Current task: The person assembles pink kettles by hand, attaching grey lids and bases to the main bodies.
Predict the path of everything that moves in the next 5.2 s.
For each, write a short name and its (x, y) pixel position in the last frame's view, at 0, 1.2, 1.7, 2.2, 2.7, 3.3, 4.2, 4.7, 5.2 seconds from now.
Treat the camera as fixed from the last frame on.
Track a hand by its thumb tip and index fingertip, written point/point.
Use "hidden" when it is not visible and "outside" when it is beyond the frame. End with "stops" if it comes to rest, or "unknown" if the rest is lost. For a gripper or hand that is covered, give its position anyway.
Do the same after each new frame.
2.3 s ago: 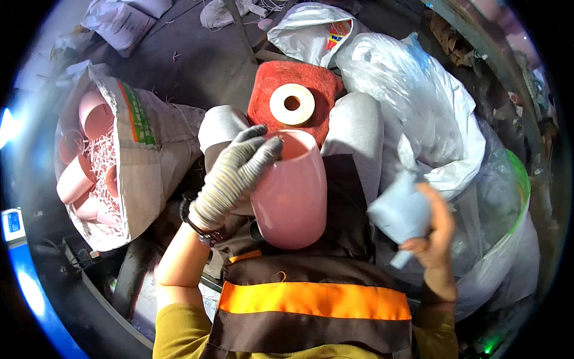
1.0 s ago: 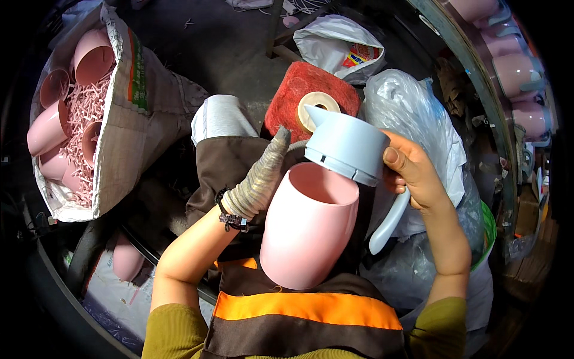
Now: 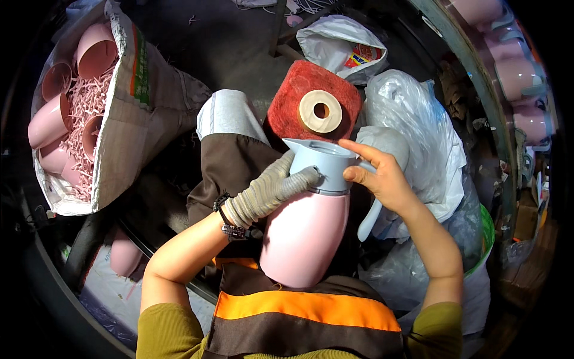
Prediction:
pink kettle body: (303, 235) (313, 247) (320, 242) (338, 234) (367, 87) (331, 97) (366, 140) (358, 194) (313, 175)
grey kettle top with spout and handle: (321, 165) (321, 181) (333, 177) (358, 182) (426, 67) (361, 61) (399, 82) (380, 137) (298, 126)
cream ring-shaped block: (320, 111) (320, 111) (320, 111) (315, 108) (254, 77) outside outside (317, 58) (309, 102)
left hand: (314, 173)/(317, 156) (310, 190)/(315, 162) (326, 186)/(331, 169) (326, 139)/(332, 100) (270, 74)/(252, 49) (325, 2)/outside (349, 19)/outside (361, 144)/(370, 111) (265, 145)/(290, 100)
right hand: (342, 174)/(340, 144) (337, 226)/(333, 166) (346, 226)/(334, 178) (367, 232)/(359, 178) (415, 116)/(430, 74) (381, 104)/(403, 44) (421, 149)/(416, 141) (363, 210)/(363, 200) (349, 188)/(349, 183)

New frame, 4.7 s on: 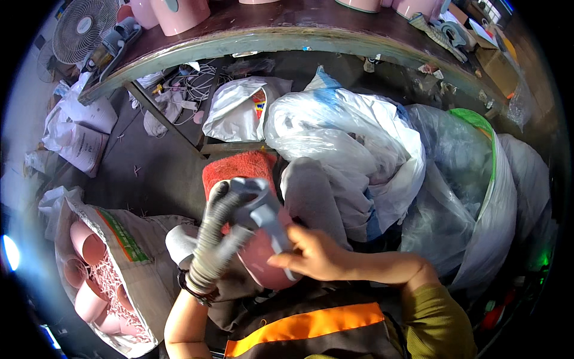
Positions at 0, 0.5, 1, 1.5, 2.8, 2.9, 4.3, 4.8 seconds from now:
pink kettle body: (267, 254) (250, 251) (242, 250) (255, 255) (246, 296) (247, 295) (242, 321) (199, 200)
grey kettle top with spout and handle: (253, 203) (214, 231) (201, 220) (240, 219) (250, 258) (250, 257) (245, 261) (207, 145)
cream ring-shaped block: (190, 180) (223, 199) stops
pink kettle lid: hidden hidden hidden (335, 160) hidden hidden (253, 237) (186, 101)
left hand: (243, 221)/(234, 191) (205, 258)/(195, 222) (187, 248)/(188, 245) (221, 249)/(219, 243) (262, 249)/(261, 235) (260, 248)/(259, 234) (247, 287)/(256, 280) (284, 266)/(252, 216)
right hand: (275, 263)/(283, 251) (323, 215)/(322, 211) (341, 138)/(343, 134) (335, 171)/(334, 164) (301, 329)/(271, 321) (295, 323)/(267, 315) (255, 261)/(237, 228) (274, 180)/(272, 161)

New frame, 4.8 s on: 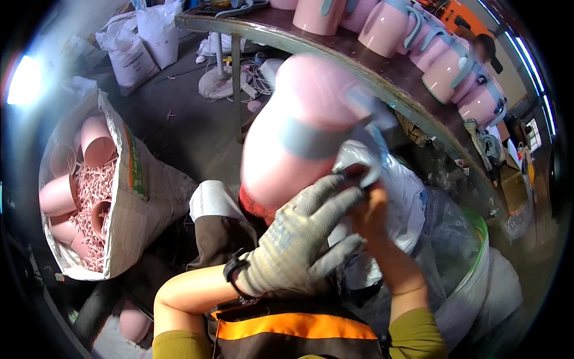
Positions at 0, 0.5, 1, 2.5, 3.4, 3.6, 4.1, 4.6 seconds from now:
pink kettle body: (135, 321) (135, 321) (140, 319) (135, 303) (131, 270) (154, 287) (294, 257) (330, 265)
pink plastic scrap: hidden hidden hidden (148, 271) (237, 247) (83, 91) hidden hidden
left hand: (350, 241)/(354, 192) (229, 257)/(228, 250) (126, 324)/(130, 332) (125, 274)/(126, 277) (103, 227)/(115, 245) (144, 241)/(147, 252) (228, 187)/(238, 202) (273, 212)/(269, 225)

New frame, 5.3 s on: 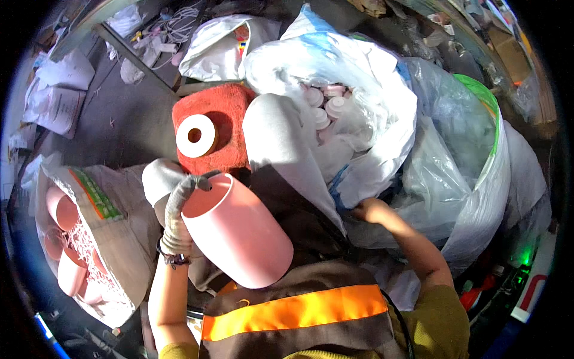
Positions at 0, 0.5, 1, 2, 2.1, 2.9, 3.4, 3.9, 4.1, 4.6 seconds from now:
pink kettle body: (238, 232) (238, 228) (233, 241) (232, 237) (235, 238) (236, 246) (246, 254) (249, 257) (251, 257) (243, 243)
grey kettle top with spout and handle: hidden hidden (310, 126) (211, 155) (202, 168) (198, 187) (207, 196) (213, 199) (217, 196) (230, 181)
left hand: (188, 185)/(204, 189) (190, 179)/(208, 183) (185, 199)/(209, 197) (169, 178)/(204, 167) (158, 177)/(203, 163) (165, 200)/(202, 173) (196, 214)/(216, 185) (213, 217)/(221, 187) (218, 217)/(226, 195) (206, 136)/(190, 111)
right hand: (352, 211)/(359, 208) (362, 213)/(367, 206) (349, 141)/(345, 87) (243, 134)/(244, 146) (223, 145)/(228, 150) (218, 167)/(221, 157) (227, 180)/(229, 167) (252, 224)/(211, 179) (252, 221)/(217, 182) (263, 212)/(239, 174)

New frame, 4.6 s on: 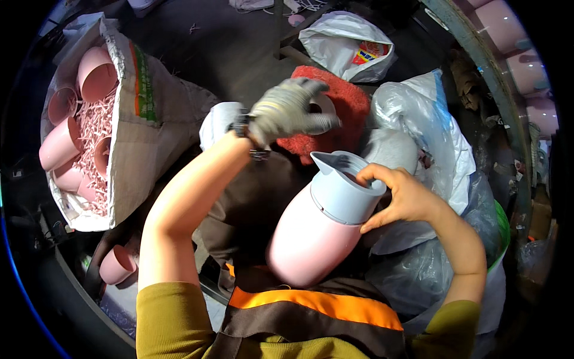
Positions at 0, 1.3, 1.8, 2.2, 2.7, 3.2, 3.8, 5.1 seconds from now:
cream ring-shaped block: (321, 109) (400, 84) (384, 69) (329, 24) (312, 104) stops
pink kettle body: (311, 242) (339, 134) (339, 134) (337, 169) (343, 204) (311, 187) (320, 217) (301, 213)
grey kettle top with spout and handle: (346, 187) (399, 127) (399, 127) (351, 130) (401, 165) (333, 133) (366, 208) (350, 205)
pink kettle lid: hidden hidden hidden hidden hidden (416, 163) (384, 198) (370, 185)
left hand: (332, 124)/(322, 87) (400, 122)/(412, 61) (388, 89)/(399, 36) (344, 41)/(337, 7) (361, 204)/(379, 144) (297, 159)/(286, 150) (347, 234)/(338, 208) (362, 246)/(354, 238)
right hand: (363, 231)/(357, 186) (399, 153)/(415, 126) (430, 181)/(438, 168) (371, 179)/(380, 160) (353, 249)/(355, 244) (412, 168)/(421, 154) (361, 230)/(384, 168) (355, 172)/(347, 149)

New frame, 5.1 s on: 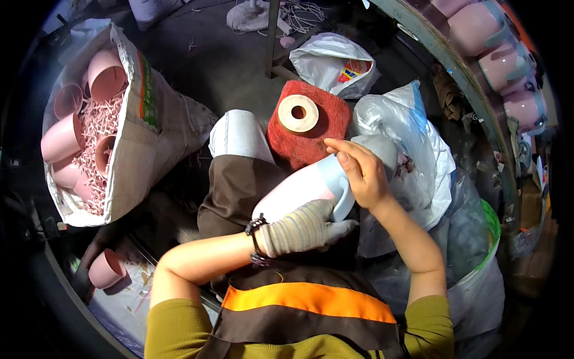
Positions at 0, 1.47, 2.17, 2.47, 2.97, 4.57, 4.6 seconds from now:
pink kettle body: hidden (128, 292) (186, 200) (233, 189) (222, 225) (299, 229) (297, 228)
left hand: (349, 230)/(341, 225) (131, 267)/(128, 264) (130, 242)/(120, 223) (127, 166)/(154, 177) (249, 212)/(214, 206) (303, 161)/(311, 163) (299, 160)/(308, 163)
right hand: (338, 158)/(330, 141) (426, 62)/(422, 56) (216, 191)/(202, 182) (268, 188)/(256, 182) (248, 179)/(237, 159) (383, 256)/(393, 248) (383, 258)/(394, 247)

